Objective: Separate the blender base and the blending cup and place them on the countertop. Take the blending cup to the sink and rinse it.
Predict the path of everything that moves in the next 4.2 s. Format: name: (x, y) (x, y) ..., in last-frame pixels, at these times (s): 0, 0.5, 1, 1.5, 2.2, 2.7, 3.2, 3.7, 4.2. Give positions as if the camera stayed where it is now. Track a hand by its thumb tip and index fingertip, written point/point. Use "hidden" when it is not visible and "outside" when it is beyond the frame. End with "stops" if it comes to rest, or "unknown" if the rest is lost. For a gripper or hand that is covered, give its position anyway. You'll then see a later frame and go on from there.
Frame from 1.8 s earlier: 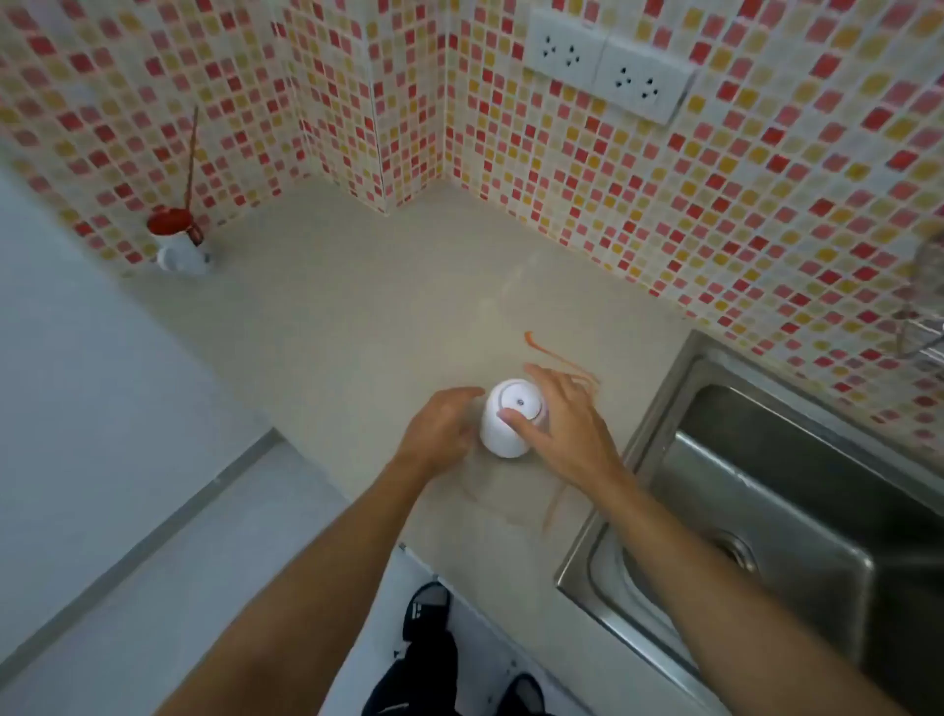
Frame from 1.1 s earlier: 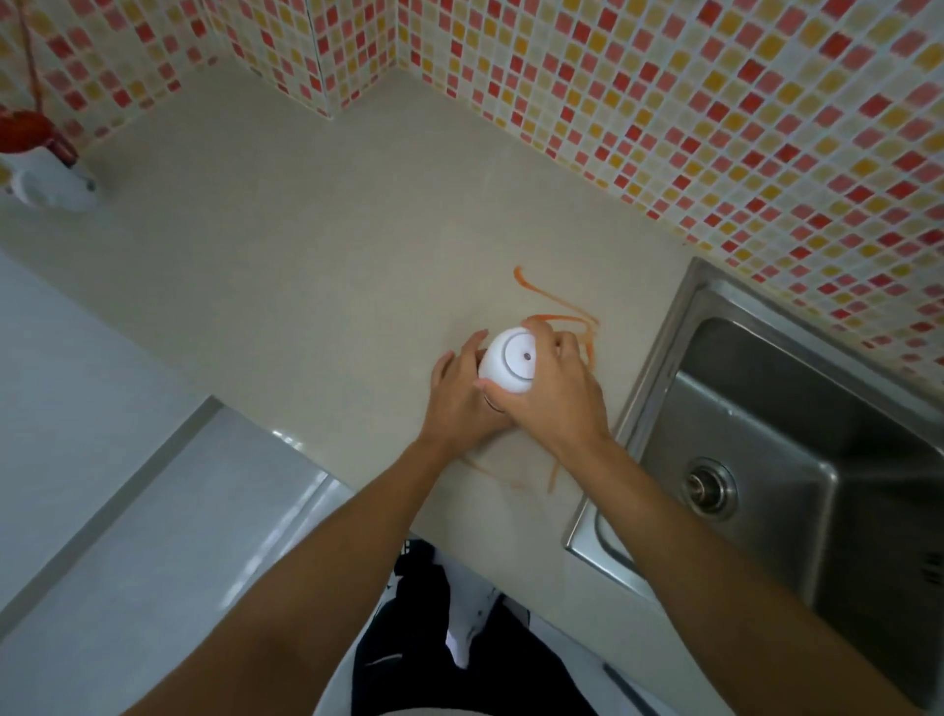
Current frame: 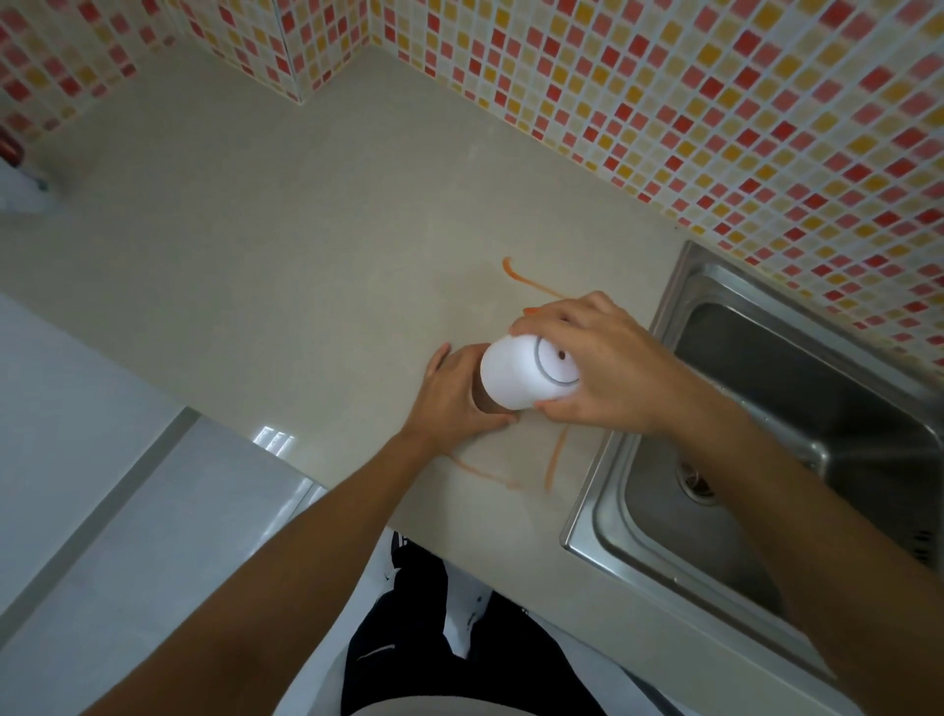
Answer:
white blender base: (528, 371) (623, 368) (628, 292) (625, 245) stops
clear blending cup: (485, 391) (508, 377) (522, 351) (533, 304) (679, 374) (761, 517) (750, 497) (759, 483) (759, 462)
left hand: (514, 415)/(493, 349) (524, 418)/(496, 342) (542, 389)/(510, 320) (561, 334)/(524, 273) (700, 418)/(677, 340) (769, 562)/(759, 480) (731, 524)/(762, 473) (724, 489)/(775, 461) (712, 479)/(777, 466)
right hand: (542, 405)/(515, 328) (617, 409)/(646, 338) (590, 327)/(651, 281) (590, 274)/(647, 245) (735, 424)/(759, 408) (788, 611)/(773, 599) (789, 607)/(805, 583) (781, 612)/(799, 582) (797, 615)/(790, 583)

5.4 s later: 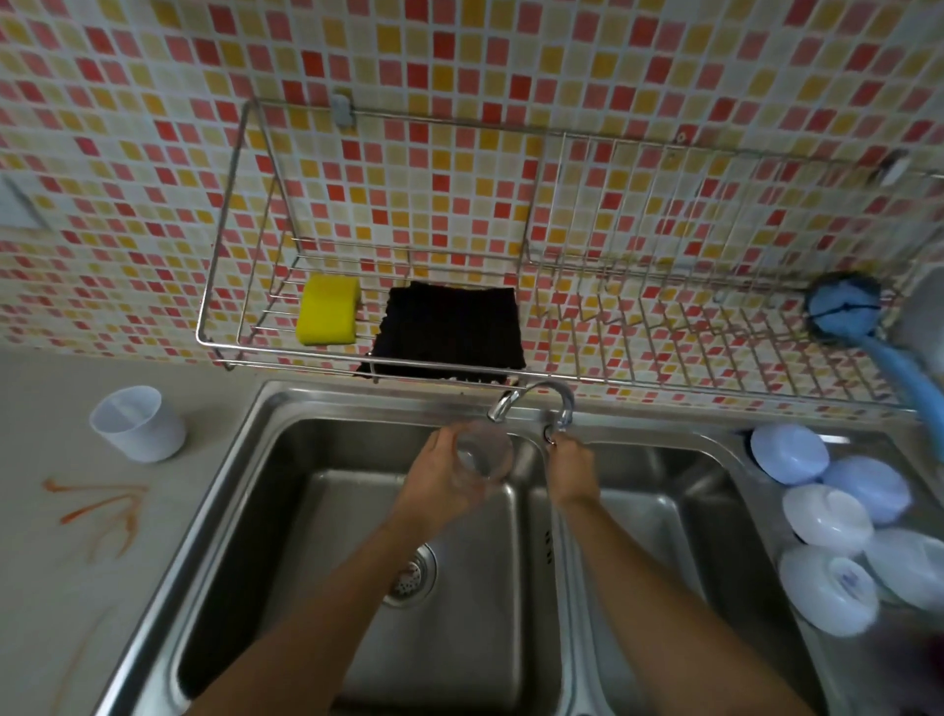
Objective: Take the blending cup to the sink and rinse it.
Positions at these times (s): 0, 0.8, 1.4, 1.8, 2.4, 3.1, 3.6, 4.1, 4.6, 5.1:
clear blending cup: (479, 455) (497, 450) (495, 446) (493, 452) (500, 447) (491, 458) (426, 497) (411, 536) (376, 589) (365, 576)
left hand: (494, 492)/(470, 429) (518, 484)/(487, 422) (526, 476)/(489, 429) (521, 485)/(483, 427) (524, 480)/(490, 427) (514, 494)/(480, 442) (455, 533)/(427, 491) (431, 573)/(401, 523) (375, 624)/(366, 557) (342, 602)/(365, 542)
right hand: (560, 448)/(549, 445) (556, 451)/(550, 442) (555, 450)/(550, 438) (573, 448)/(569, 436) (534, 560)/(549, 526) (541, 570)/(554, 525) (536, 560)/(555, 522) stops

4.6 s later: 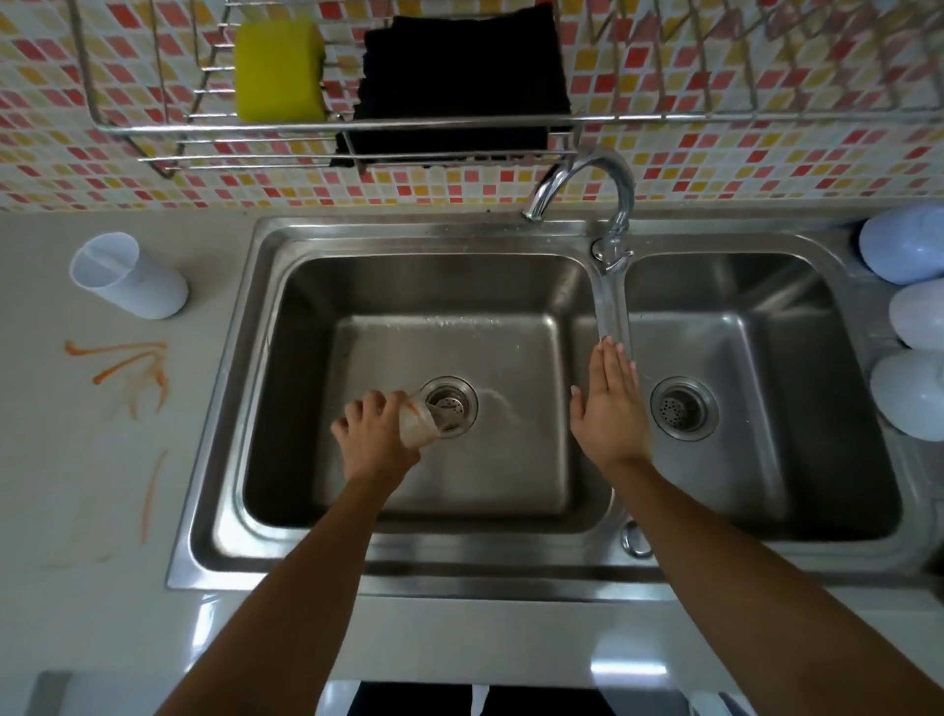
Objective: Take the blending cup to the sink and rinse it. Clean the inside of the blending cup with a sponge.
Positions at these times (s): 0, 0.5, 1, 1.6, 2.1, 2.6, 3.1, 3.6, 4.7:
clear blending cup: (417, 422) (403, 411) (385, 427) (373, 394) (309, 333) (154, 234) (198, 265) (277, 281) (308, 277)
yellow sponge: (279, 71) (279, 71) (279, 71) (279, 71) (279, 71) (256, 69) (180, 49) (306, 308) (325, 310)
left hand: (421, 453)/(402, 394) (385, 436)/(398, 380) (373, 448)/(390, 395) (399, 417)/(354, 369) (338, 372)/(274, 295) (214, 285)/(98, 178) (241, 317)/(157, 215) (305, 336)/(262, 235) (326, 325)/(309, 225)
right hand: (581, 387)/(605, 348) (581, 387)/(606, 348) (580, 388)/(605, 349) (551, 402)/(586, 348) (351, 316)/(351, 266) (193, 37)/outside (144, 80)/outside (283, 327)/(269, 300) (329, 330)/(307, 308)

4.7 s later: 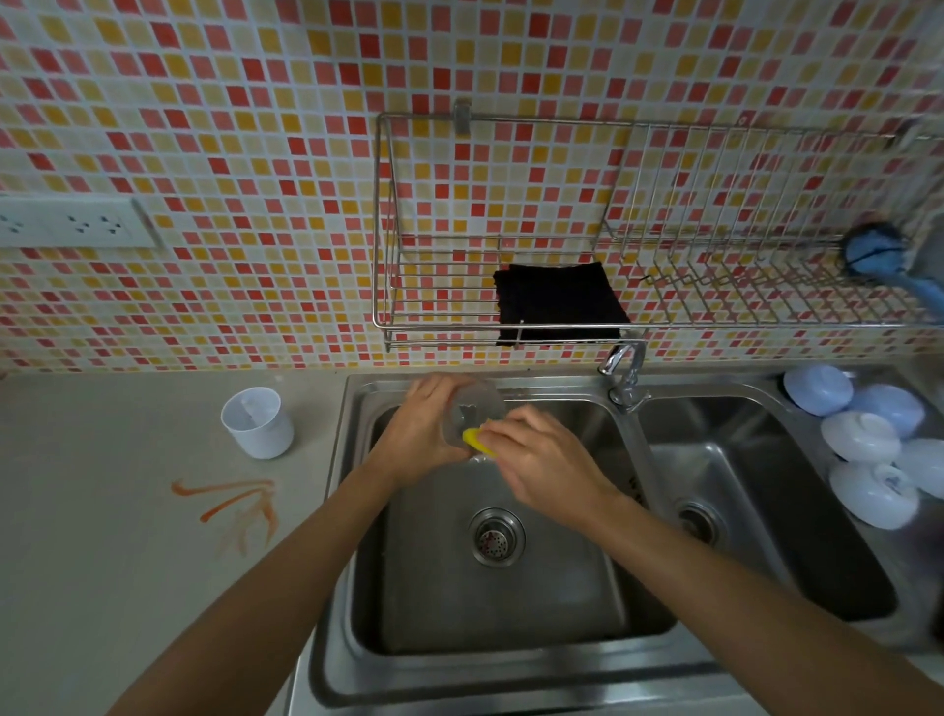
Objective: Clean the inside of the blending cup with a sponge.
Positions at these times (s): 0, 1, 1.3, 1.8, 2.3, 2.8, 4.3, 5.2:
clear blending cup: (472, 415) (476, 422) (482, 432) (473, 395) (469, 404) (471, 416) (472, 403) (474, 395)
yellow sponge: (476, 438) (487, 438) (482, 454) (469, 417) (473, 426) (484, 438) (470, 425) (481, 416)
left hand: (483, 448)/(474, 381) (481, 451)/(483, 386) (480, 460)/(489, 394) (495, 429)/(455, 367) (476, 434)/(467, 369) (479, 447)/(477, 379) (485, 435)/(469, 369) (481, 427)/(486, 363)
right hand: (496, 450)/(481, 435) (518, 461)/(491, 442) (498, 466)/(491, 455) (487, 423)/(481, 419) (508, 445)/(481, 427) (518, 455)/(490, 443) (485, 434)/(475, 424) (511, 427)/(494, 417)

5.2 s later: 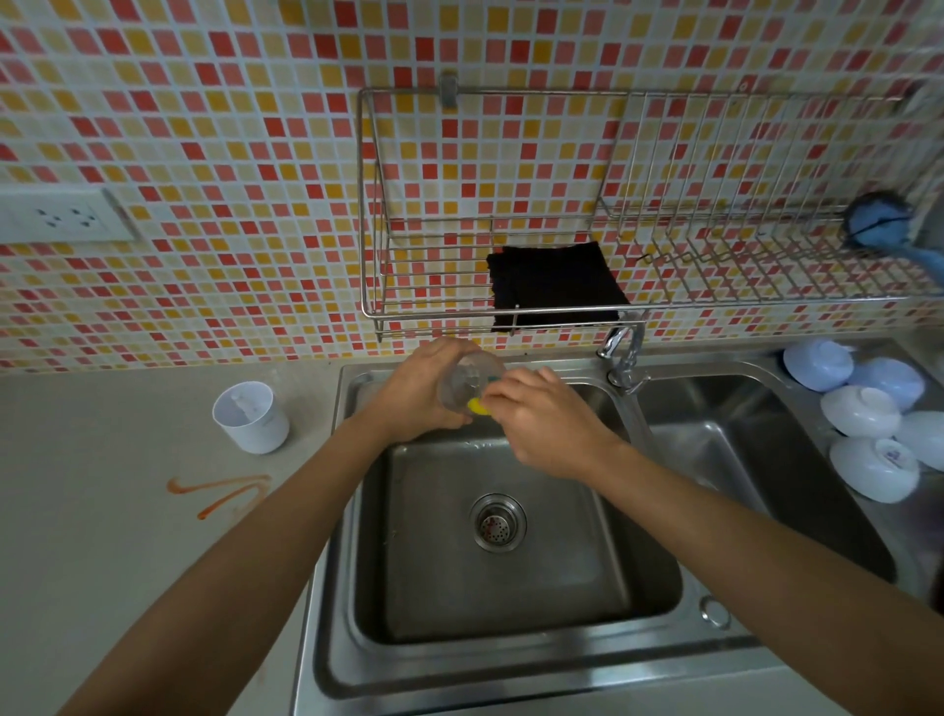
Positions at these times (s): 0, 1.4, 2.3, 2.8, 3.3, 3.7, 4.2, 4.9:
clear blending cup: (470, 384) (469, 396) (473, 415) (480, 401) (488, 409) (487, 407) (487, 401) (489, 398)
yellow sponge: (478, 404) (485, 410) (485, 428) (488, 416) (491, 427) (498, 429) (511, 419) (506, 416)
left hand: (478, 417)/(481, 350) (478, 425)/(471, 358) (476, 448)/(484, 378) (487, 435)/(489, 366) (492, 435)/(500, 368) (491, 437)/(498, 368) stops
right hand: (509, 416)/(492, 405) (508, 424)/(489, 414) (520, 450)/(494, 434) (519, 430)/(495, 419) (524, 447)/(494, 433) (527, 449)/(505, 438) (537, 435)/(520, 426) (528, 436)/(510, 419)

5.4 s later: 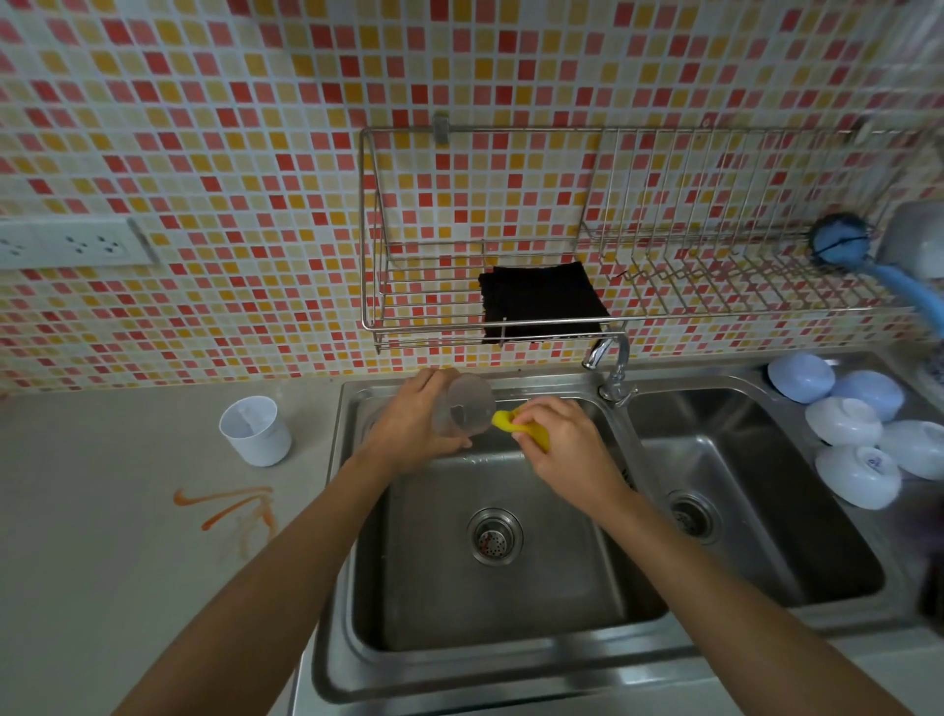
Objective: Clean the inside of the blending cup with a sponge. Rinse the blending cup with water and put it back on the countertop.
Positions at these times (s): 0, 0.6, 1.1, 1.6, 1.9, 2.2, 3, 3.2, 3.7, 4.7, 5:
clear blending cup: (463, 406) (447, 425) (463, 451) (465, 434) (441, 420) (437, 419) (570, 401) (574, 395) (587, 393) (588, 396) (596, 399)
yellow sponge: (521, 428) (520, 443) (545, 454) (485, 280) (439, 287) (438, 297) (451, 292) stops
left hand: (472, 439)/(461, 369) (455, 457)/(440, 387) (472, 482)/(456, 417) (473, 464)/(457, 404) (460, 443)/(433, 387) (461, 447)/(429, 390) (594, 428)/(557, 386) (601, 420)/(565, 375) (612, 416)/(577, 377) (614, 416)/(569, 382) (625, 412)/(579, 386)
right hand: (520, 436)/(518, 422) (522, 446)/(529, 444) (543, 468)/(554, 465) (478, 283)/(491, 281) (431, 284)/(444, 287) (438, 279)/(462, 296) (637, 395)/(638, 391) (630, 386)/(626, 388) (624, 391)/(620, 394) stops

